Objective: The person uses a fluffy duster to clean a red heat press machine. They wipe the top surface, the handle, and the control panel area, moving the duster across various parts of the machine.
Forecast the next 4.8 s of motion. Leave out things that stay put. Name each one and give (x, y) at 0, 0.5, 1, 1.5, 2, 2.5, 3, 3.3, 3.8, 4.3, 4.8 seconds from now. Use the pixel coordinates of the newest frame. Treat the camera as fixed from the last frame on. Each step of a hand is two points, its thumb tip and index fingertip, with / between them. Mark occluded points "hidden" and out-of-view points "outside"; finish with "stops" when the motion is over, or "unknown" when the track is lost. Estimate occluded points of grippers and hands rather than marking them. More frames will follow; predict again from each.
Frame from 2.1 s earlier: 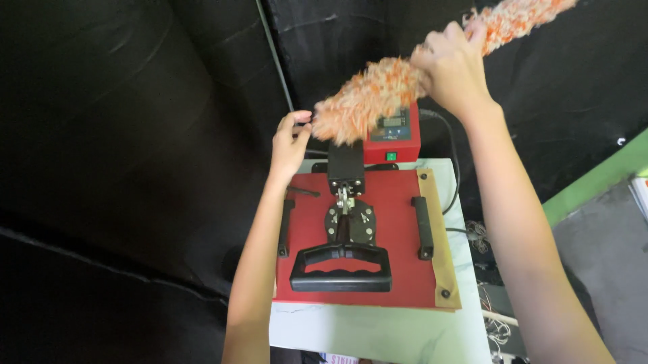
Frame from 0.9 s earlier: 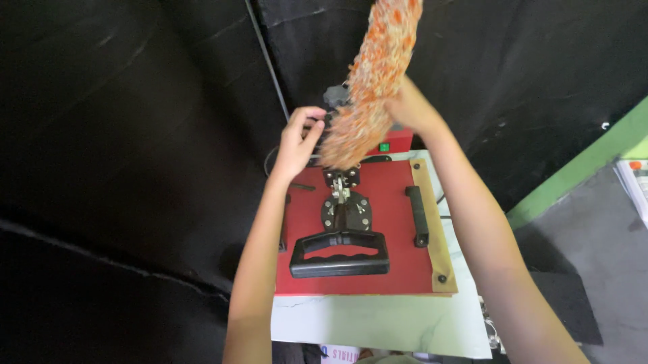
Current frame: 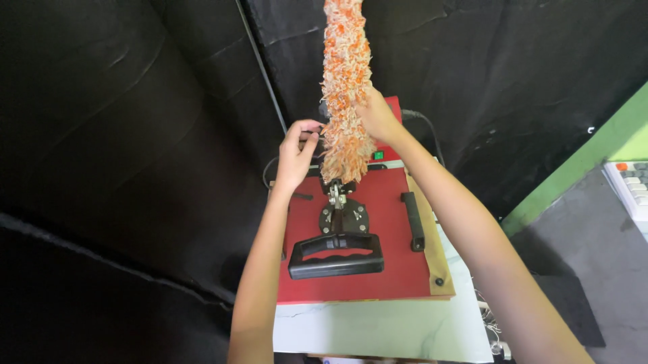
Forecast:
orange and white fluffy duster: (346, 81) (332, 85) (334, 83) (340, 79) (365, 57) (357, 92) (374, 97) (363, 102) (361, 100) (381, 106) (374, 132)
left hand: (316, 134)/(317, 124) (319, 133)/(320, 124) (318, 134)/(319, 123) (312, 133)/(307, 119) (308, 137)/(304, 123) (303, 139)/(297, 125) (301, 141)/(296, 129) (301, 141)/(298, 130) (304, 140)/(300, 128) (287, 134)/(298, 113) (316, 139)/(302, 117)
right hand: (352, 101)/(346, 90) (347, 99)/(338, 83) (343, 102)/(335, 87) (352, 93)/(344, 72) (366, 79)/(363, 60) (354, 110)/(356, 90) (372, 110)/(375, 94) (352, 119)/(353, 104) (354, 119)/(357, 101) (395, 111)/(393, 112) (381, 159)/(384, 159)

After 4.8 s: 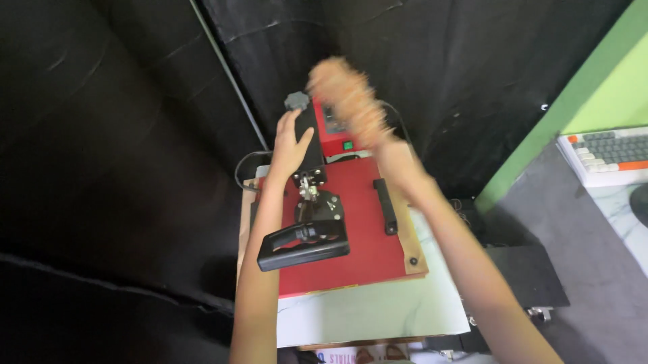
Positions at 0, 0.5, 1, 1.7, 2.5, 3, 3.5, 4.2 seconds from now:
orange and white fluffy duster: (368, 121) (347, 154) (395, 162) (340, 157) (370, 133) (365, 174) (372, 170) (379, 179)
left hand: (310, 130)/(296, 108) (307, 135)/(297, 117) (285, 165)/(275, 150) (279, 188)/(273, 172) (297, 214)/(287, 208) (329, 208)/(332, 206) (331, 202)/(334, 200) (313, 206)/(315, 204)
right hand: (375, 148)/(378, 148) (351, 181)/(348, 165) (399, 170)/(380, 198) (350, 170)/(347, 175) (365, 157)/(372, 154) (388, 191)/(382, 179) (397, 193)/(392, 188) (399, 187)/(391, 179)

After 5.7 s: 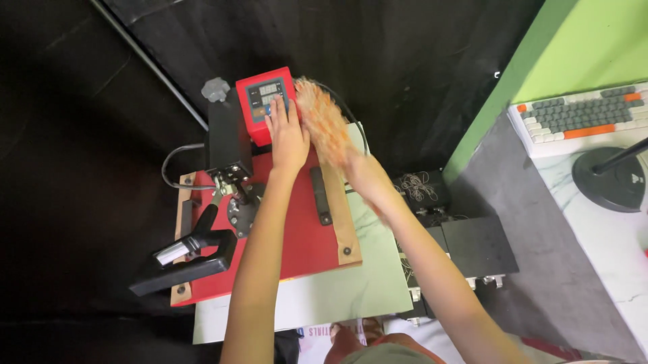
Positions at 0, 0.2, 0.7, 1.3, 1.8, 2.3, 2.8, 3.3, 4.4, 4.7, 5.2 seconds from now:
orange and white fluffy duster: (337, 145) (321, 130) (316, 117) (317, 117) (328, 127) (362, 141) (380, 169) (362, 205) (349, 202) (354, 224) (366, 186)
left hand: (306, 126)/(289, 99) (303, 131)/(290, 103) (298, 133)/(286, 102) (296, 137)/(283, 104) (299, 140)/(288, 104) (299, 137)/(289, 105) (298, 135)/(289, 106) (323, 185)/(315, 179) (326, 195)/(314, 179) (325, 203)/(310, 182) (324, 203)/(313, 181)
right hand: (344, 160)/(344, 155) (320, 145)/(323, 136) (326, 140)/(325, 132) (325, 140)/(329, 135) (345, 151)/(346, 146) (362, 158)/(366, 155) (377, 181)/(382, 177) (380, 231)/(383, 224) (357, 226)/(361, 213) (363, 246)/(363, 229) (368, 199)/(372, 193)

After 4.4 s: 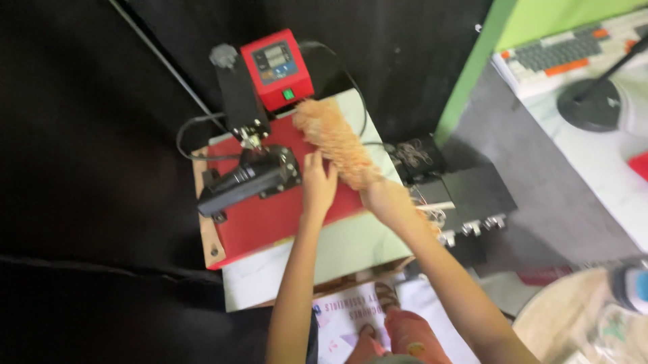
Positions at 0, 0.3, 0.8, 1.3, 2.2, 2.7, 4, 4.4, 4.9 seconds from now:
orange and white fluffy duster: (356, 167) (364, 184) (371, 150) (374, 150) (373, 156) (379, 161) (358, 181) (403, 217) (386, 193)
left hand: (334, 162)/(320, 147) (333, 170)/(317, 151) (332, 170)/(319, 150) (335, 170)/(322, 149) (325, 174)/(305, 151) (317, 171)/(296, 151) (336, 176)/(324, 155) (332, 177)/(321, 156) (310, 185)/(305, 162)
right hand: (366, 189)/(368, 176) (375, 204)/(373, 189) (375, 162)/(377, 156) (394, 163)/(386, 153) (401, 161)/(386, 155) (403, 163)/(389, 160) (356, 191)/(360, 196) (399, 232)/(400, 229) (380, 219)/(386, 210)

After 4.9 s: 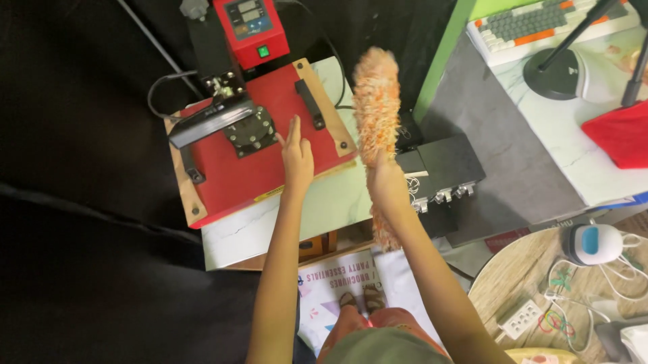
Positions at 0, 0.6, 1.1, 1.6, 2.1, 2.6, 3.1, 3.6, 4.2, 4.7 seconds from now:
orange and white fluffy duster: (379, 145) (339, 174) (320, 144) (323, 114) (325, 116) (350, 87) (357, 100) (360, 82) (384, 71) (303, 105)
left hand: (304, 141)/(297, 117) (297, 150)/(285, 131) (296, 148)/(282, 129) (300, 152)/(286, 133) (307, 150)/(295, 130) (309, 146)/(294, 132) (338, 153)/(321, 125) (346, 149)/(329, 122) (348, 133)/(330, 115) (346, 116)/(311, 97)
right hand: (374, 169)/(379, 162) (343, 190)/(344, 181) (321, 161)/(326, 150) (315, 126)/(318, 118) (316, 129)/(312, 114) (357, 94)/(357, 90) (377, 93)/(361, 91) (379, 80)/(362, 78) (400, 74)/(382, 63) (330, 109)/(319, 106)

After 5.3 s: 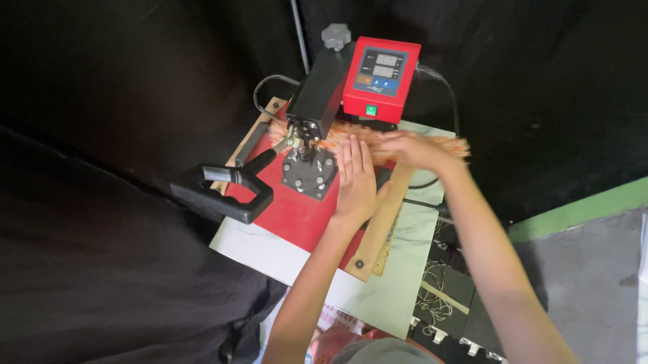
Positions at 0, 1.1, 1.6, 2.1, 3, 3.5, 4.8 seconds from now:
orange and white fluffy duster: (370, 142) (390, 161) (459, 155) (404, 137) (414, 136) (461, 169) (376, 179)
left hand: (391, 184)/(359, 142) (385, 181)/(350, 141) (380, 177)/(383, 165) (387, 177)/(389, 158) (384, 183)/(386, 169) (347, 213)/(351, 208) (340, 176)/(326, 143)
right hand: (396, 155)/(378, 148) (413, 175)/(393, 161) (484, 166)/(470, 149) (414, 151)/(400, 144) (413, 149)/(398, 146) (473, 191)/(453, 165) (367, 196)/(378, 183)

